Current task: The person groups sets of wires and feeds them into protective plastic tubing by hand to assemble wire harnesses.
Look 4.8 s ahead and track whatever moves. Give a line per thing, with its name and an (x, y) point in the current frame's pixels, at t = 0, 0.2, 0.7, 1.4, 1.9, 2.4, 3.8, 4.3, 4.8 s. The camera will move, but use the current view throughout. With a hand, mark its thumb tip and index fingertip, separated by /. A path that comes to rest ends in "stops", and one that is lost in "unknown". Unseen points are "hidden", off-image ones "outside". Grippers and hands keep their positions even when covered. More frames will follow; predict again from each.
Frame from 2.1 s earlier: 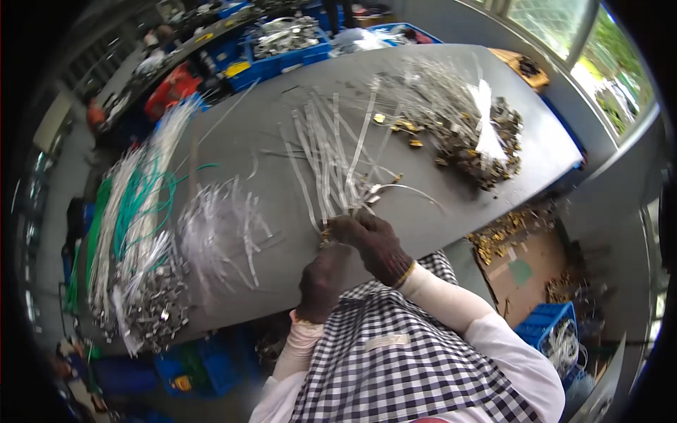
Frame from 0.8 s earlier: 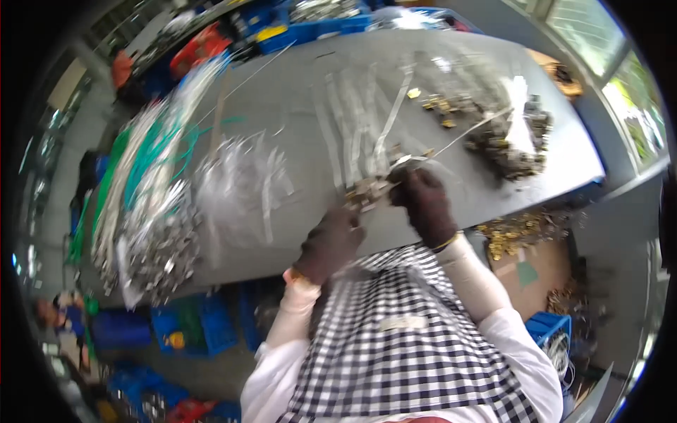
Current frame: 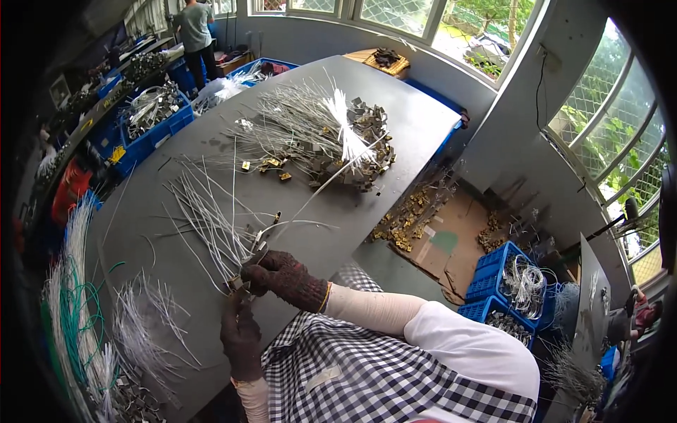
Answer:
thin silver wire: (312, 198) (305, 193) (294, 197) (285, 215) (264, 226) (224, 227) hidden hidden hidden
thin silver wire: (301, 222) (301, 222) (301, 222) (301, 222) (301, 222) hidden (316, 224) (373, 214) (348, 214)
left hand: (246, 310)/(239, 294) (252, 314)/(249, 298) (254, 309)/(266, 306) (255, 312)/(258, 311) (234, 301)/(253, 294) (216, 292)/(213, 286) (310, 205)/(314, 209) (282, 178)/(276, 186) (258, 178)/(259, 171)
right hand: (248, 270)/(247, 277) (250, 278)/(247, 281) (260, 251)/(252, 248) (259, 244)/(259, 264) (247, 268)/(243, 268) (234, 248)/(238, 239) (329, 236)/(327, 245) (361, 223)/(358, 224) (342, 241)/(337, 246)

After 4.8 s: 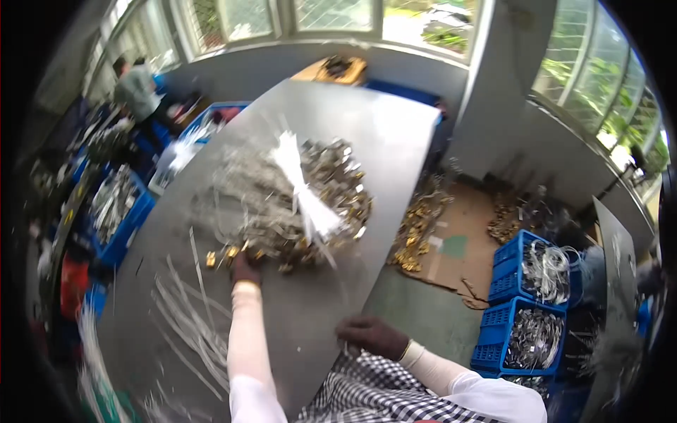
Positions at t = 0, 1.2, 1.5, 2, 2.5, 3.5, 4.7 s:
thin silver wire: (342, 288) (312, 316) (323, 319) (318, 291) (375, 236) (366, 237) (365, 239)
small brass clip: hidden hidden (308, 412) (286, 412) hidden hidden hidden
left hand: (238, 255)/(238, 245) (316, 384)/(323, 380) (325, 409)/(320, 391) (308, 408)/(297, 390) (291, 409)/(286, 402) (259, 414)/(264, 413) (260, 413)/(266, 411)
right hand: (336, 335)/(332, 337) (313, 349)/(304, 349) (314, 333)/(308, 332) (322, 316)/(310, 304) (362, 260)/(363, 238) (403, 194)/(393, 185) (400, 202)/(388, 197)

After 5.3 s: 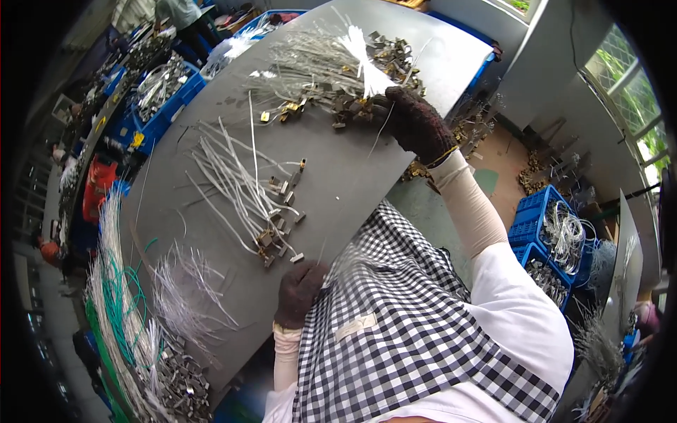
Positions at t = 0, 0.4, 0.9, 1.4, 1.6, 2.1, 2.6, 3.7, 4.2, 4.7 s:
bundle of wires with brass clips: (243, 196) (243, 196) (243, 196) (243, 196) (243, 196) (252, 189) (252, 193) (219, 176) (209, 164) (214, 148)
thin silver wire: (392, 106) (331, 141) (311, 147) (295, 169) (266, 152) (264, 135) hidden hidden hidden hidden
left hand: (317, 265)/(324, 272) (311, 242)/(331, 235) (286, 246)/(313, 233) (272, 240)/(295, 220) (256, 224)/(257, 213) (246, 209)/(248, 211) (252, 194)/(257, 196) (202, 159)/(189, 142) (194, 140)/(174, 122) (187, 86)/(184, 73)
right hand: (401, 95)/(386, 92) (318, 166)/(310, 174) (300, 187)/(287, 177) (286, 222)/(281, 228) (268, 197)/(268, 198) (275, 161)/(285, 153) (252, 188)/(259, 191) (217, 209)/(199, 156) (205, 191)/(181, 141) (209, 169)/(194, 147)

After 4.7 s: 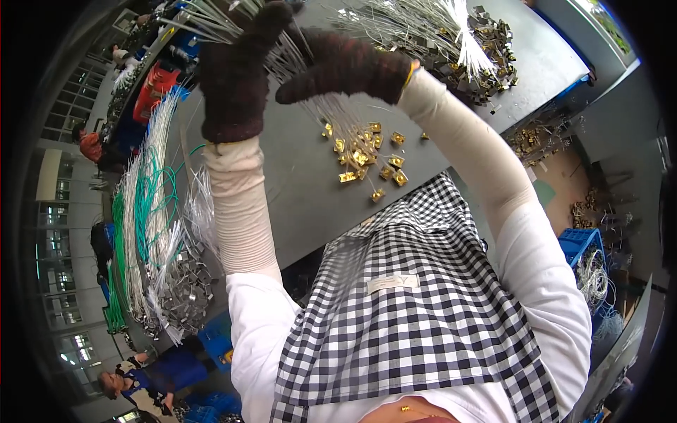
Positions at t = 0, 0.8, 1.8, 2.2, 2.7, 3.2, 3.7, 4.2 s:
bundle of wires with brass clips: (291, 66) (317, 34) (301, 30) (321, 33) (361, 27) (354, 37) (367, 46) (386, 55)
right hand: (280, 86)/(268, 62) (295, 73)/(286, 53) (454, 125)/(447, 122) (450, 129)/(443, 126) (413, 110)/(411, 102) (410, 101)/(409, 81) (346, 78)/(347, 56) (376, 95)/(376, 82)

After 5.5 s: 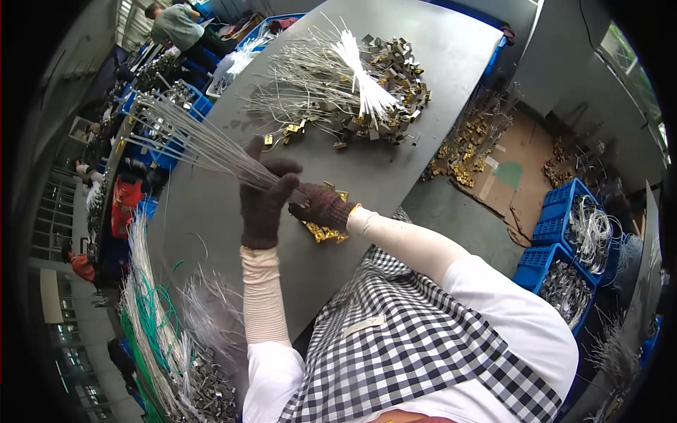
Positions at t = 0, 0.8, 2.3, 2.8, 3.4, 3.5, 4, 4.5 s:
bundle of wires with brass clips: (259, 174) (262, 172) (259, 177) (295, 195) (337, 217) (340, 220) (342, 211) (343, 227)
left hand: (292, 176)/(261, 138) (296, 168)/(295, 159) (269, 166)/(269, 150) (269, 162)/(266, 151) (268, 179)/(271, 180) (266, 182)/(271, 186) (273, 191)/(276, 192) (298, 199)/(303, 192)
right hand: (292, 210)/(289, 196) (386, 130)/(388, 125) (343, 171)/(336, 161) (305, 227)/(309, 218) (266, 268)/(264, 263) (265, 271)/(263, 266) (282, 245)/(289, 235) (279, 196)/(262, 172)

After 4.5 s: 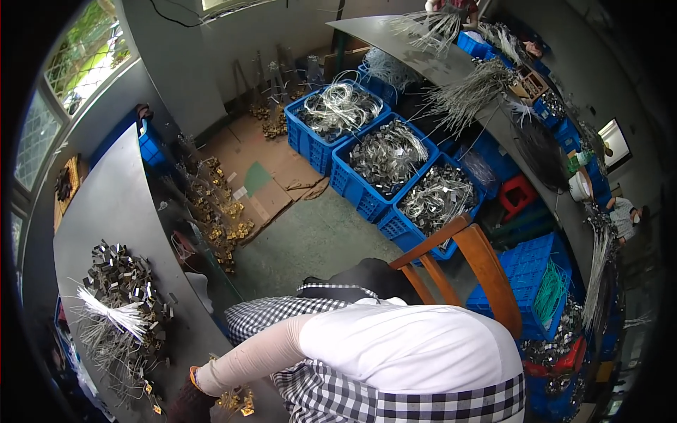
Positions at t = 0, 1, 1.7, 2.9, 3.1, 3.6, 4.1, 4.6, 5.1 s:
bundle of wires with brass clips: (231, 402) (229, 403) (219, 403) outside outside outside (222, 389) (245, 412) (248, 411)
right hand: outside (185, 413)/(180, 409) (192, 417)/(182, 406) outside outside/(208, 421) outside outside outside outside

